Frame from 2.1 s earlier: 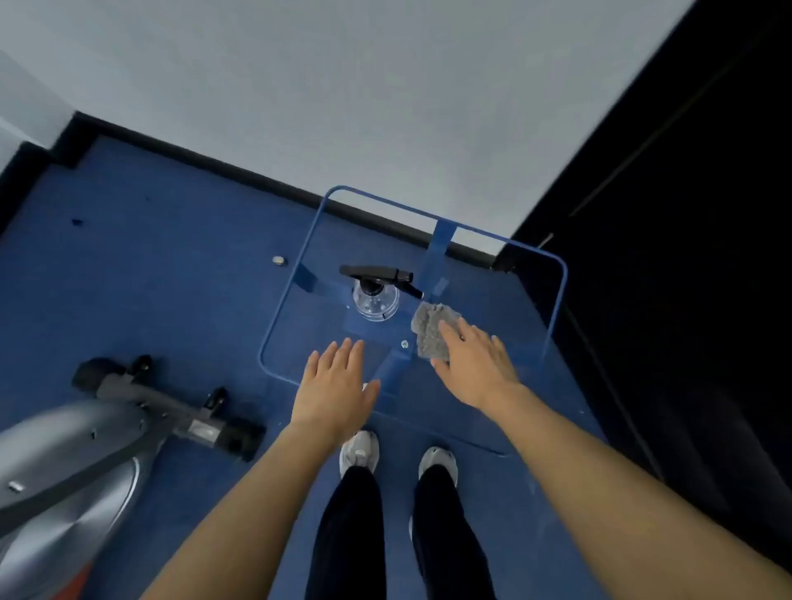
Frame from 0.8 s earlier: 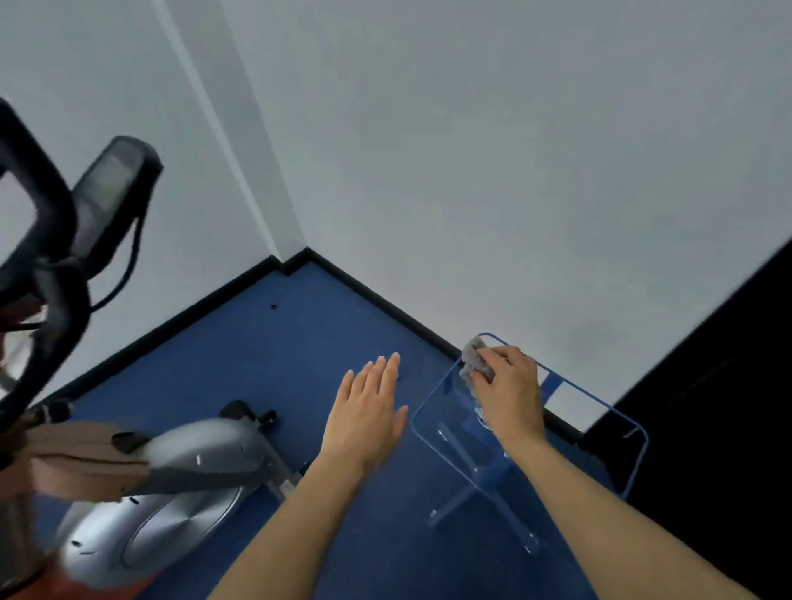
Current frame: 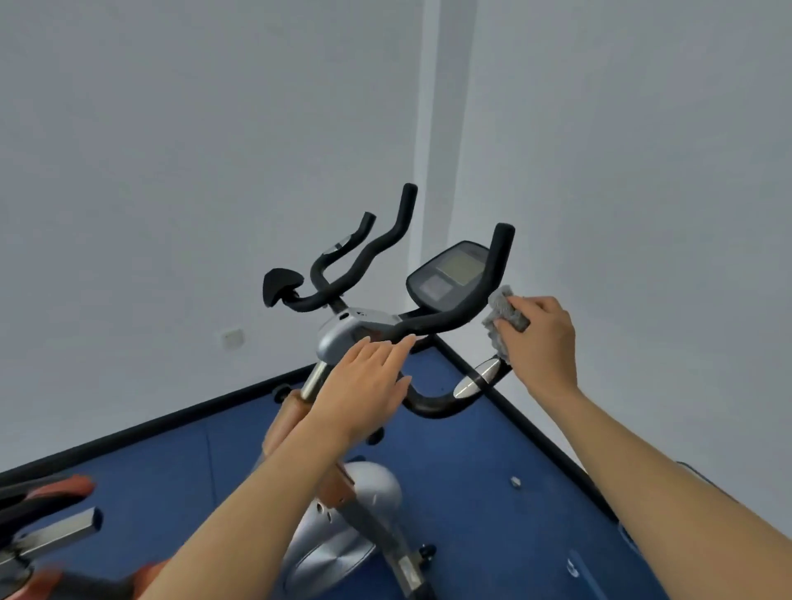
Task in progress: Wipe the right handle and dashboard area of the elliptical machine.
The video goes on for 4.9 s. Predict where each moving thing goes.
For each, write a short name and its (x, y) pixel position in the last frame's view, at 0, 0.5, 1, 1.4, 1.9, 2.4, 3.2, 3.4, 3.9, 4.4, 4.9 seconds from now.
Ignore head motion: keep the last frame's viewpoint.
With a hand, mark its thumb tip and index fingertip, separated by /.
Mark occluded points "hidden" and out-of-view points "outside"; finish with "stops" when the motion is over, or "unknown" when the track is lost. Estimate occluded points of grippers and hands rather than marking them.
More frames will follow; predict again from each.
gray cleaning cloth: (501, 318) (513, 277) (507, 281) (503, 259) (499, 249) (496, 252) (483, 276) (481, 269) (476, 285) (470, 295) (462, 304)
left hand: (411, 371)/(414, 327) (462, 251)/(472, 225) (491, 236)/(509, 217) (488, 235)/(509, 219) (485, 229)/(508, 221) (484, 225)/(507, 220) (501, 227)/(507, 226) (501, 227)/(507, 226) (496, 251)/(509, 226) (496, 249)/(508, 226) (492, 282)/(502, 219)
right hand: (504, 317)/(500, 302) (515, 271)/(517, 258) (508, 271)/(518, 260) (499, 250)/(518, 236) (496, 245)/(511, 231) (491, 252)/(496, 239) (478, 294)/(477, 274) (480, 284)/(476, 269) (467, 293)/(480, 276) (468, 302)/(470, 292) (455, 313)/(465, 297)

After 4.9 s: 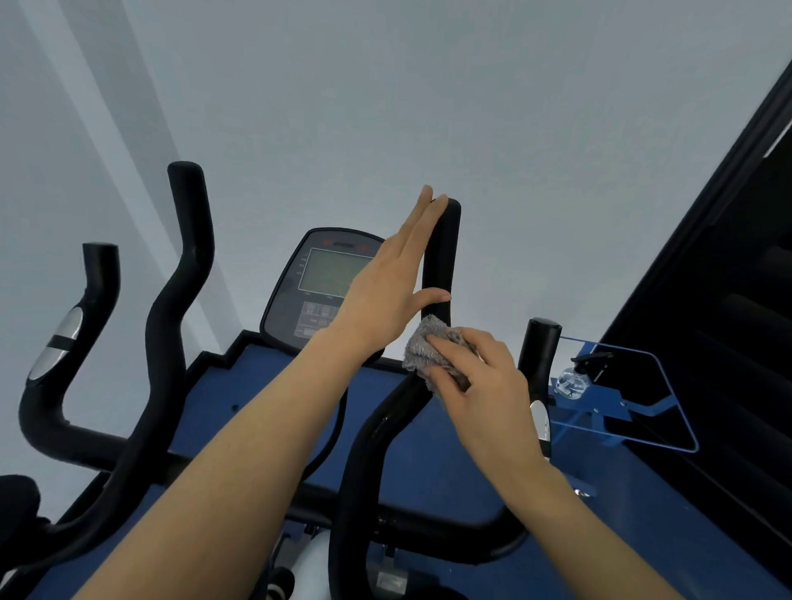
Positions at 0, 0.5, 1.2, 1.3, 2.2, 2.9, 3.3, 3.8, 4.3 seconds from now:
gray cleaning cloth: (431, 346) (422, 361) (422, 360) (423, 370) (405, 377) (421, 395) (410, 428) (422, 415) (362, 417)
left hand: (448, 292)/(442, 193) (448, 292)/(438, 194) (350, 369)/(349, 326) (355, 375)/(356, 333) (304, 404)/(305, 376) (302, 417)/(307, 394) (289, 420)/(279, 388) (290, 431)/(282, 401) (276, 424)/(268, 398)
right hand: (431, 365)/(431, 334) (435, 387)/(424, 360) (432, 381)/(429, 360) (433, 384)/(429, 363) (417, 389)/(406, 370) (430, 393)/(423, 370) (418, 423)/(418, 394) (438, 399)/(430, 373) (377, 413)/(367, 418)

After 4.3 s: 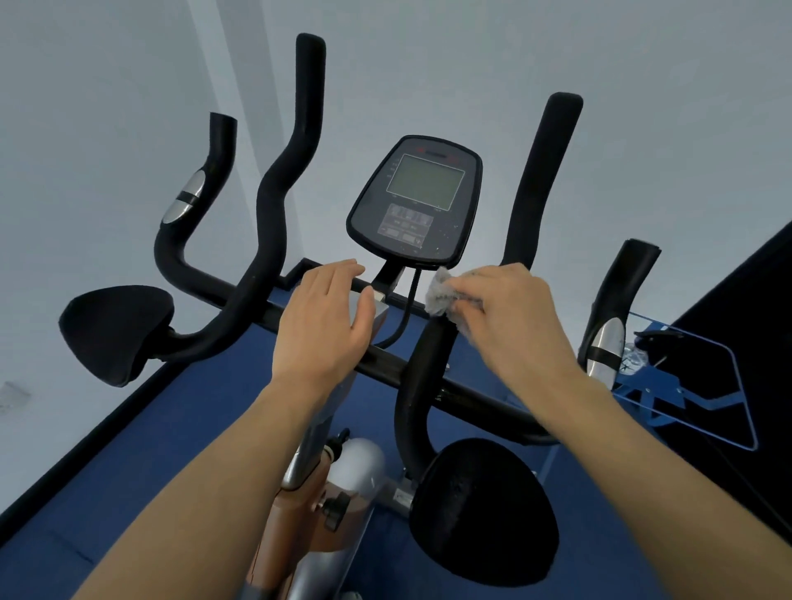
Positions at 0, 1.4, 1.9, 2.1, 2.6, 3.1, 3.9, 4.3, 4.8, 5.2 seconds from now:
gray cleaning cloth: (443, 297) (461, 333) (446, 377) (457, 355) (396, 361) (376, 345) (373, 345) (373, 361) (412, 378) (386, 406)
left hand: (363, 290)/(357, 271) (334, 287)/(335, 277) (336, 285)/(336, 276) (332, 287)/(334, 278) (314, 282)/(324, 278) (326, 294)/(324, 280) (316, 299)/(313, 283) stops
right hand: (458, 295)/(447, 300) (466, 321)/(463, 301) (445, 374)/(434, 358) (459, 349)/(448, 333) (399, 360)/(394, 357) (382, 335)/(378, 327) (397, 352)/(379, 336) (388, 378)/(378, 364) (412, 375)/(393, 349) (395, 417)/(378, 404)

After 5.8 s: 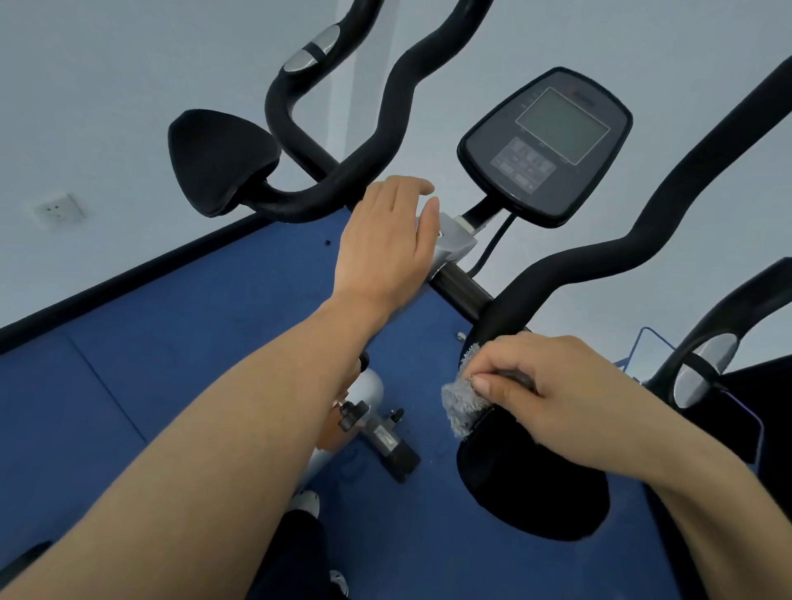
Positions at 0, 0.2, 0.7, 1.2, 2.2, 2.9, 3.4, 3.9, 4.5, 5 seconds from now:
gray cleaning cloth: (465, 398) (462, 416) (606, 385) (591, 421) (568, 359) (614, 386) (658, 412) (625, 396) (683, 366) (740, 367)
left hand: (428, 200)/(426, 192) (428, 201)/(427, 192) (440, 204)/(433, 200) (435, 204)/(433, 200) (441, 208)/(436, 205) (478, 223)/(466, 205) (480, 228)/(470, 210) (483, 228)/(470, 210) (623, 268)/(616, 237) (615, 276)/(610, 244)
right hand: (468, 379)/(465, 400) (461, 383)/(473, 412) (645, 356)/(628, 358) (598, 414)/(579, 404) (572, 354)/(571, 332) (611, 396)/(624, 379) (662, 415)/(712, 399) (630, 412)/(653, 391) (680, 379)/(712, 360) (745, 369)/(790, 350)

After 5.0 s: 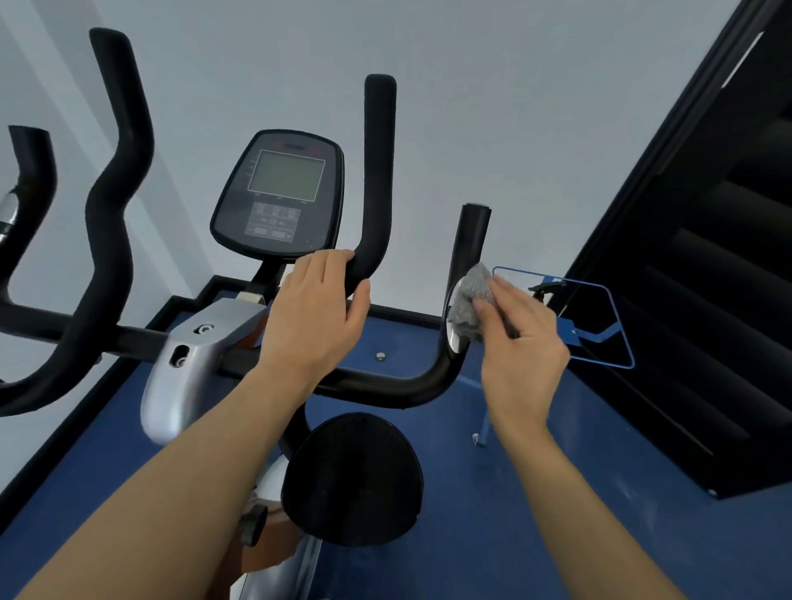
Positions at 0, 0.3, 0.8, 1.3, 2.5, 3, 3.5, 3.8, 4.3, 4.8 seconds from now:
gray cleaning cloth: (470, 302) (457, 277) (475, 220) (468, 208) (370, 468) (339, 434) (338, 472) (325, 458) (320, 485) (319, 537)
left hand: (360, 283)/(347, 260) (361, 280)/(348, 260) (360, 280)/(347, 260) (360, 278)/(347, 260) (235, 334)/(214, 306) (251, 366)/(238, 334) (250, 369)/(242, 331) stops
right hand: (474, 302)/(487, 273) (446, 292)/(462, 262) (474, 235)/(483, 208) (479, 211)/(463, 202) (387, 494)/(373, 461) (343, 446)/(336, 418) (358, 486)/(350, 454) (334, 466)/(335, 429) (333, 499)/(317, 466) (313, 545)/(300, 514)

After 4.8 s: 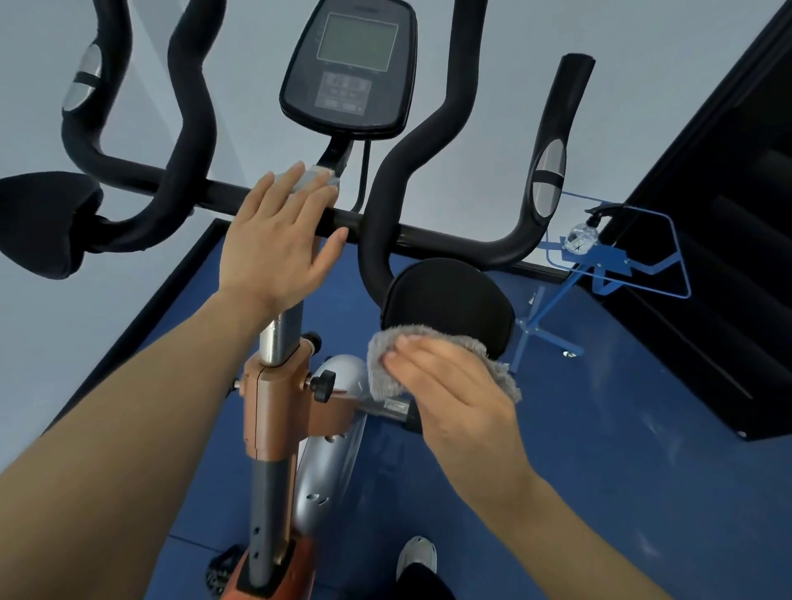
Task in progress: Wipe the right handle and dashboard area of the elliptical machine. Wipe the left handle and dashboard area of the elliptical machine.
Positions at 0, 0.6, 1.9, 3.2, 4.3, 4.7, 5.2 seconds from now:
gray cleaning cloth: (415, 356) (360, 173) hidden hidden outside (74, 41) (92, 47)
left hand: (339, 226)/(325, 189) (259, 182)/(240, 135) unknown
right hand: (411, 360)/(395, 339) (376, 172)/(356, 138) unknown

